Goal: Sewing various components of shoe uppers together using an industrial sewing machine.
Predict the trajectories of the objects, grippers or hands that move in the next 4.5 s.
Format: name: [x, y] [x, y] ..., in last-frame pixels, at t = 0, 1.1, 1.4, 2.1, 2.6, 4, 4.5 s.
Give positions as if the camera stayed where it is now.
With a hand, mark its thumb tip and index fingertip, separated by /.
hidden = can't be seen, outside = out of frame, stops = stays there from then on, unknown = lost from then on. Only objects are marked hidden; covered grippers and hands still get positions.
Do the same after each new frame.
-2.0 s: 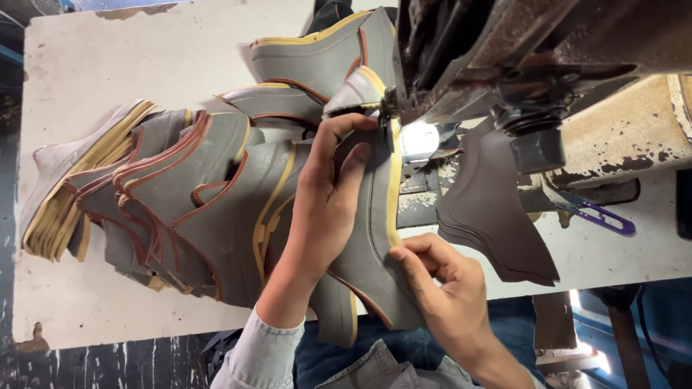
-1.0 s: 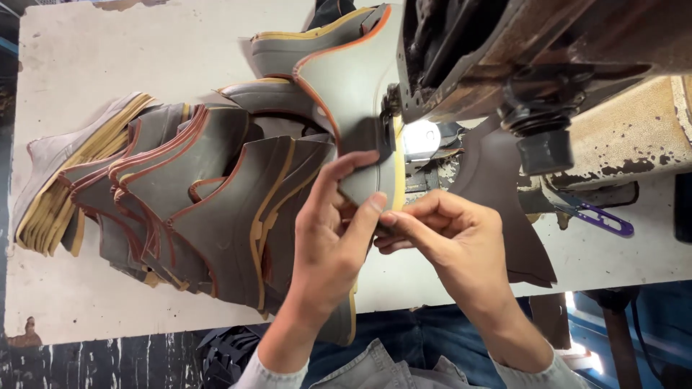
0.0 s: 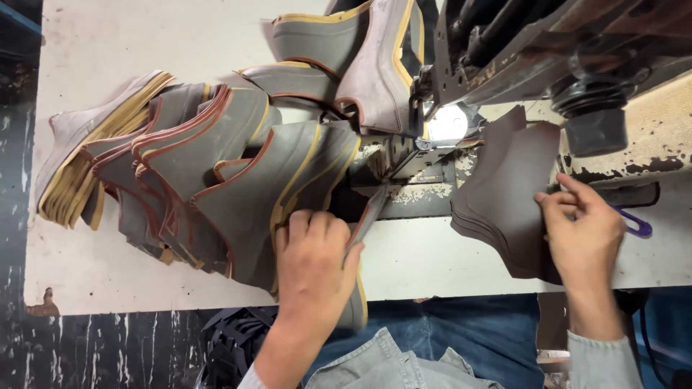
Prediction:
grey shoe panel with yellow trim: [335, 238] [397, 230] [396, 226] [408, 148] [394, 93] [395, 74] [395, 74]
grey shoe panel with yellow trim: [247, 205] [247, 205] [247, 205] [247, 205] [247, 205] [247, 205] [327, 222]
dark brown lining piece: hidden [510, 194] [510, 194] [510, 194] [510, 194] [497, 201] [412, 232]
left hand: [361, 249]/[342, 242] [389, 209]/[411, 153] [390, 185]/[410, 155] [408, 185]/[408, 124] [406, 167]/[372, 98] [206, 218]/[187, 205] [332, 284]/[304, 237]
right hand: [543, 202]/[554, 186] [415, 285]/[402, 267] [404, 275]/[397, 278] [442, 201]/[435, 201] [439, 200]/[432, 188] [527, 218]/[530, 201] [442, 250]/[428, 246]

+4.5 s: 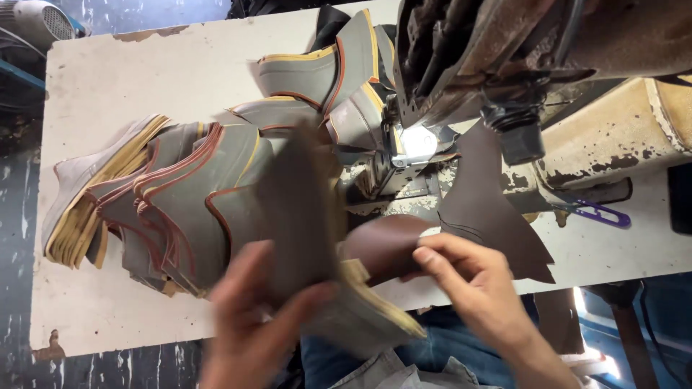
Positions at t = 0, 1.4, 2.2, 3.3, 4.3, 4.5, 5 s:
grey shoe panel with yellow trim: [308, 243] [372, 228] [368, 128] [369, 84] stops
grey shoe panel with yellow trim: [238, 221] [238, 221] [238, 221] [287, 211] [388, 246] [388, 283] [388, 260]
dark brown lining piece: [484, 200] [484, 200] [484, 200] [479, 198] [418, 193] [365, 307] hidden
left hand: [320, 301]/[291, 259] [371, 164]/[375, 142] [372, 153]/[345, 102] [304, 178]/[265, 148] [370, 244]/[369, 204] [359, 244]/[384, 227] [387, 216]/[396, 161]
right hand: [422, 261]/[409, 258] [399, 270]/[394, 272] [414, 221]/[409, 214] [507, 201]/[514, 196] [422, 270]/[408, 253] [427, 290]/[412, 279] [409, 292]/[398, 284]

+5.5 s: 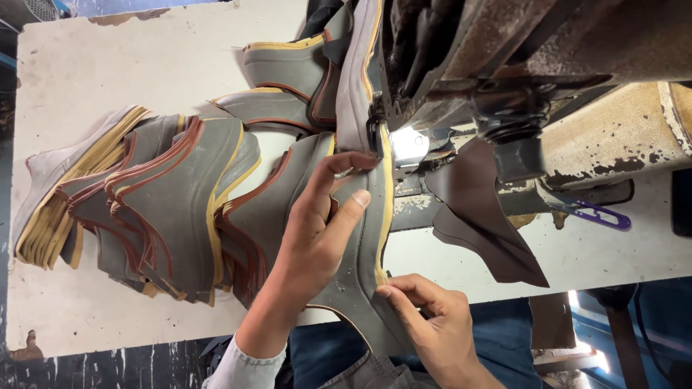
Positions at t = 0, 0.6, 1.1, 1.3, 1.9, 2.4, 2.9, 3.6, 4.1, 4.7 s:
grey shoe panel with yellow trim: [357, 254] [369, 202] [352, 129] [351, 104] [322, 45] [305, 72] stops
grey shoe panel with yellow trim: [265, 216] [265, 216] [265, 216] [265, 216] [265, 216] [298, 204] [299, 220] [279, 230] [81, 322] [425, 248]
dark brown lining piece: [474, 200] [474, 200] [474, 200] [474, 200] [483, 196] [487, 194] [464, 225] [372, 226] [346, 228] [366, 261]
left hand: [361, 201]/[371, 162] [378, 224]/[366, 159] [366, 161]/[325, 89] [371, 201]/[358, 154] [369, 137]/[360, 113] [301, 215]/[272, 196] [308, 220]/[283, 196] [269, 260]/[244, 233] [30, 334]/[73, 300] [269, 320]/[249, 320]
right hand: [385, 292]/[376, 293] [414, 234]/[406, 233] [410, 224]/[404, 215] [395, 222]/[388, 220] [434, 174]/[430, 161] [505, 200]/[513, 192] [491, 241]/[492, 230] [417, 246]/[414, 230] [370, 234]/[360, 223] [444, 262]/[427, 254]

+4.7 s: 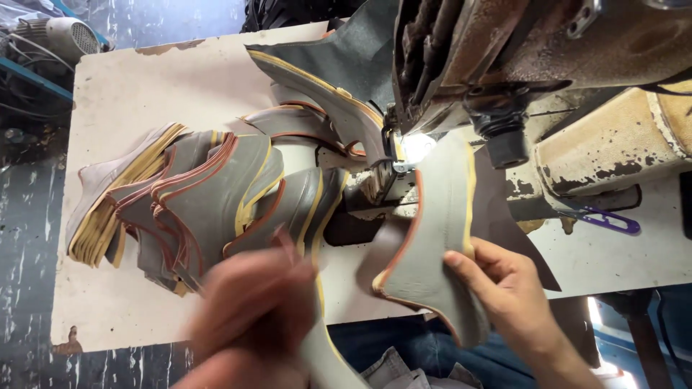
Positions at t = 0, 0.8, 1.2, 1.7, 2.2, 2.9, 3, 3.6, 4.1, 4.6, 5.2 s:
grey shoe panel with yellow trim: [432, 249] [379, 306] [375, 267] [363, 244] [374, 206] [366, 145] [357, 136] [358, 109] [353, 116] stops
grey shoe panel with yellow trim: hidden [289, 248] [289, 248] [289, 248] [289, 248] [289, 248] [289, 248] [289, 248] [316, 238] [300, 251] [382, 231]
dark brown lining piece: [381, 254] [349, 332] hidden hidden hidden hidden hidden hidden hidden hidden hidden
dark brown lining piece: [497, 216] [497, 216] [497, 216] [497, 216] [497, 216] [497, 216] [497, 216] [497, 216] [482, 224] [453, 229] [439, 246]
left hand: [300, 298]/[285, 295] [351, 258]/[382, 243] [394, 221]/[400, 191] [390, 186]/[379, 162] [389, 216]/[380, 154] [386, 190]/[360, 144] [386, 201]/[375, 159] [375, 149]/[367, 127] [322, 229]/[292, 212] [310, 261]/[299, 244] [392, 259]/[369, 277]
right hand: [450, 264]/[435, 258] [412, 315]/[407, 323] [407, 305]/[392, 294] [390, 283]/[383, 288] [410, 241]/[401, 248] [418, 214]/[410, 208] [411, 215]/[403, 211] [413, 190]/[406, 183] [506, 215]/[508, 214] [484, 242]/[476, 230] [409, 270]/[396, 266]

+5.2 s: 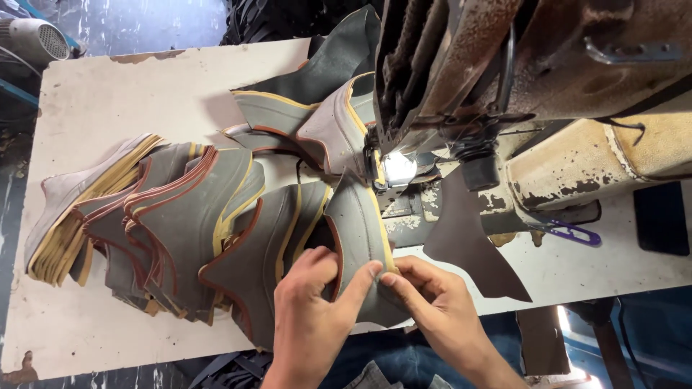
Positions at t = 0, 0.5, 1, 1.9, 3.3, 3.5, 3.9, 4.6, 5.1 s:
grey shoe panel with yellow trim: [362, 243] [363, 294] [355, 264] [347, 167] [335, 109] stops
grey shoe panel with yellow trim: [249, 259] [249, 259] [249, 259] [249, 259] [249, 259] [259, 256] [272, 247] [255, 246] [276, 255]
dark brown lining piece: [415, 255] [397, 280] hidden hidden hidden hidden hidden hidden hidden
dark brown lining piece: [465, 238] [465, 238] [465, 238] [465, 238] [474, 238] [480, 246] [430, 248] [373, 225] [320, 226]
left hand: [372, 272]/[350, 290] [337, 250]/[363, 230] [359, 215]/[363, 188] [360, 203]/[352, 158] [297, 211]/[276, 185] [257, 256]/[240, 252] [269, 268]/[265, 242] [240, 260]/[239, 240] [261, 266]/[261, 243]
right hand: [389, 282]/[376, 278] [394, 307]/[378, 302] [374, 298]/[370, 301] [402, 224]/[396, 215] [486, 238]/[495, 232] [498, 253]/[506, 236] [457, 254]/[454, 243] [395, 232]/[380, 222] [338, 257]/[331, 260]

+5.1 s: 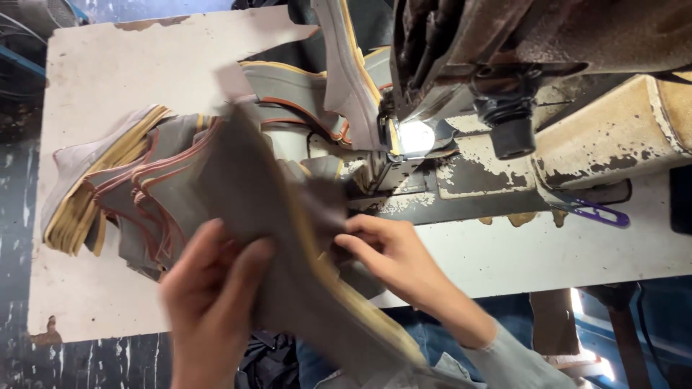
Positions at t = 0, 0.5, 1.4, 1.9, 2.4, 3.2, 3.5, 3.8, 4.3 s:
grey shoe panel with yellow trim: [276, 243] [360, 280] [368, 242] [355, 232] [365, 160] [353, 110] [348, 96] [363, 80] hidden
dark brown lining piece: [324, 211] [355, 194] hidden hidden hidden hidden hidden hidden hidden
left hand: [261, 255]/[260, 230] [315, 225]/[334, 196] [375, 198]/[378, 161] [360, 161]/[357, 136] [376, 191]/[361, 135] [366, 159]/[359, 128] [363, 130]/[349, 102] [371, 155]/[355, 115] [350, 255]/[352, 253]
right hand: [345, 243]/[337, 246] [403, 284]/[381, 279] [389, 288]/[380, 280] [388, 267]/[379, 272] [417, 213]/[411, 208] [387, 186]/[380, 189] [399, 172]/[387, 171] [402, 225]/[392, 223] [527, 162]/[509, 169]

